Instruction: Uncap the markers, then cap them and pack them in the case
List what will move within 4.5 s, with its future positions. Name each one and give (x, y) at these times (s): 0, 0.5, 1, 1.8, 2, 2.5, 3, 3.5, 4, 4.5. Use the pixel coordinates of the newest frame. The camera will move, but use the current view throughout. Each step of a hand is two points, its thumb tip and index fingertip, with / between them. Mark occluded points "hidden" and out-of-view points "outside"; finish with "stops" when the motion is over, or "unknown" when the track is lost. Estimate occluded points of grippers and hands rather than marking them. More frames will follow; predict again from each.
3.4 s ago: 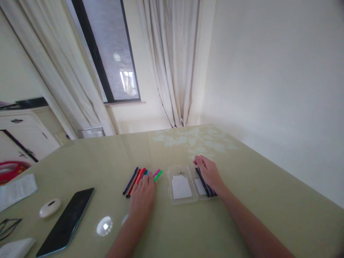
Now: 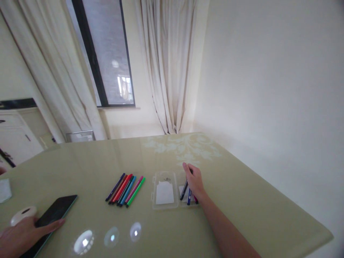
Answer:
clear plastic marker case: (177, 191) (177, 191) (177, 191) (177, 191) (177, 191) (177, 188) (179, 190) (180, 191) (198, 185) (204, 183)
yellow marker: hidden hidden (196, 188) (200, 197) (200, 199) (199, 194) (174, 197) (148, 180) (145, 185) (148, 190)
magenta marker: (196, 200) (196, 200) (196, 200) (191, 189) (193, 195) (192, 191) (163, 192) (143, 177) (139, 179) (131, 184)
dark blue marker: (189, 196) (187, 194) (173, 190) (141, 182) (134, 194) stops
black marker: (184, 190) (183, 186) (172, 187) (139, 193) (131, 195) stops
right hand: (184, 163)/(189, 174) (191, 159)/(191, 172) (174, 169)/(173, 181) (189, 166)/(190, 175) (186, 168)/(189, 175) (186, 162)/(194, 172) (174, 167)/(178, 180) (170, 176)/(171, 175) (192, 175)/(188, 171) (179, 174)/(176, 170)

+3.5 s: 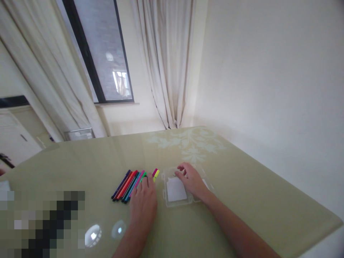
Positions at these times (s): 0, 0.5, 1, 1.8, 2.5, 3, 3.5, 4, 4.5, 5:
clear plastic marker case: (188, 185) (204, 178) (212, 176) stops
yellow marker: (156, 176) (152, 181) (157, 186) (162, 189) (165, 194) (163, 203) stops
magenta marker: (154, 173) (151, 176) (144, 182) (144, 182) (144, 182) (150, 183) (164, 183) (156, 182) (164, 198) (163, 200)
dark blue marker: (142, 191) (142, 191) (142, 191) (142, 191) (142, 191) (142, 191) (142, 191) (142, 191) (142, 191) (146, 181)
magenta marker cap: hidden hidden hidden hidden hidden hidden hidden (179, 167) (179, 176) (177, 175)
left hand: (149, 186)/(153, 175) (148, 185)/(149, 176) (150, 187)/(153, 183) (164, 191)/(164, 182) (169, 193)/(169, 191) (150, 184)/(149, 186) (170, 187)/(167, 187) (163, 187)/(159, 182) (167, 202)/(165, 201) (144, 185)/(142, 186)
right hand: (177, 171)/(177, 170) (198, 169)/(193, 165) (185, 168)/(182, 165) (177, 171)/(175, 172) (181, 173)/(181, 174) (178, 172)/(176, 170) (168, 184)/(165, 184) (179, 168)/(176, 168) (181, 176)/(179, 178) (181, 176)/(177, 174)

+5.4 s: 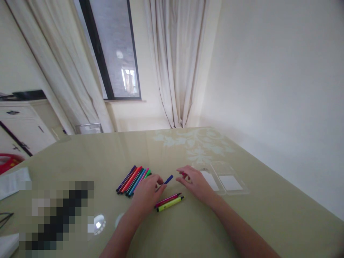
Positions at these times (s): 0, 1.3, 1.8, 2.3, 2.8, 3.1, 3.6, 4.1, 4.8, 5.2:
dark blue marker: (166, 182) (165, 185) (170, 192) (168, 193) stops
black marker: (143, 187) (143, 187) (143, 187) (143, 187) (153, 178) (166, 179) (165, 183) (163, 183) (162, 192) (162, 192)
yellow marker cap: (184, 173) (184, 173) (184, 173) (181, 167) stops
left hand: (163, 183)/(161, 186) (166, 185)/(164, 180) (174, 200)/(172, 186) (170, 187)/(167, 181) (150, 180)/(148, 181) (166, 181)/(167, 182) (169, 182)/(164, 185) (167, 183)/(162, 185) (147, 179)/(145, 178) (166, 181)/(166, 182)
right hand: (178, 177)/(176, 173) (185, 173)/(185, 174) (184, 175)/(185, 175) (184, 168)/(183, 170) (179, 171)/(177, 169) (171, 180)/(165, 178) (172, 181)/(165, 182) (187, 161)/(183, 160) (185, 167)/(180, 165) (169, 183)/(165, 179)

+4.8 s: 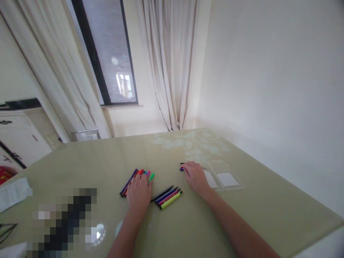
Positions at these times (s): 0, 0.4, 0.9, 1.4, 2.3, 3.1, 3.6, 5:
bright green marker: (151, 178) (155, 178) (159, 177) (163, 190) stops
pink marker: (148, 174) (148, 174) (148, 174) (150, 176) (171, 182) (160, 179) (161, 187) (161, 187)
light blue marker: (146, 173) (146, 173) (146, 173) (146, 173) (146, 173) (146, 173) hidden (171, 176)
left hand: (149, 181)/(146, 181) (167, 182)/(168, 183) (165, 181)/(158, 181) (145, 179)/(144, 179) (171, 184)/(169, 185) (160, 179)/(158, 185) (151, 178)/(150, 180) (169, 181)/(167, 180)
right hand: (184, 167)/(180, 166) (170, 184)/(166, 181) (181, 169)/(178, 166) (183, 173)/(182, 174) (171, 183)/(169, 181) (187, 160)/(184, 161) (183, 158)/(182, 162) (169, 180)/(167, 177)

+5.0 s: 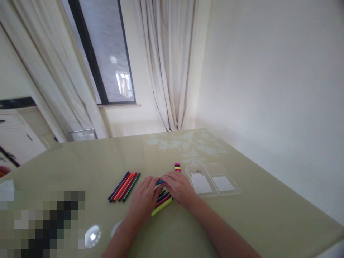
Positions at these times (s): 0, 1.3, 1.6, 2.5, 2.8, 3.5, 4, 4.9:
light blue marker: (160, 182) (147, 188) (150, 189) (144, 196) stops
dark green marker: (132, 186) (132, 186) (132, 186) (153, 186) (146, 189) (145, 192) stops
red marker: (127, 187) (127, 187) (127, 187) (127, 187) (127, 187) (134, 176) (136, 180) (150, 190)
dark green marker cap: hidden hidden hidden hidden (161, 182) (166, 175) (169, 171) (169, 170)
left hand: (161, 185)/(160, 183) (150, 186)/(149, 181) (149, 187)/(151, 190) (151, 188)/(151, 187) (152, 187)/(144, 193) (134, 182)/(135, 180) (132, 186)/(133, 185) (153, 191)/(149, 197)
right hand: (162, 184)/(160, 181) (178, 172)/(175, 171) (179, 177)/(176, 178) (160, 187)/(157, 185) (161, 184)/(157, 182) (173, 172)/(169, 171) (172, 171)/(168, 169) (154, 192)/(152, 189)

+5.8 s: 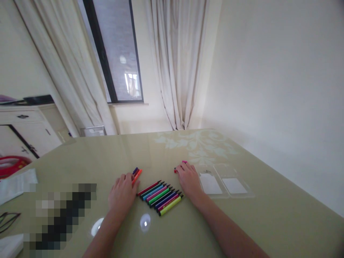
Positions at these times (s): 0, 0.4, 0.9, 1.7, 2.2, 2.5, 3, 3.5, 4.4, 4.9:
orange marker: (137, 177) (149, 177) (157, 185) (146, 187) stops
brown marker: (136, 172) (136, 172) (136, 172) (134, 174) (160, 180) (159, 184) (143, 176) (146, 184) stops
dark purple marker: (134, 171) (134, 171) (134, 171) (134, 171) (134, 171) (134, 171) (134, 171) (129, 175) (149, 182) (137, 184)
dark purple marker cap: hidden hidden hidden hidden hidden hidden hidden hidden (167, 180) (178, 174)
left hand: (135, 180)/(133, 180) (145, 179)/(145, 182) (159, 186)/(152, 191) (132, 177)/(131, 178) (155, 182)/(156, 183) (162, 188)/(158, 189) (147, 175)/(144, 181) (130, 177)/(129, 177) (157, 181)/(148, 189) (146, 178)/(143, 181)
right hand: (178, 171)/(177, 172) (167, 179)/(165, 173) (163, 187)/(160, 183) (178, 173)/(176, 174) (167, 181)/(165, 175) (163, 187)/(162, 184) (178, 171)/(174, 171) (176, 173)/(174, 174) (167, 183)/(164, 179) (178, 174)/(176, 176)

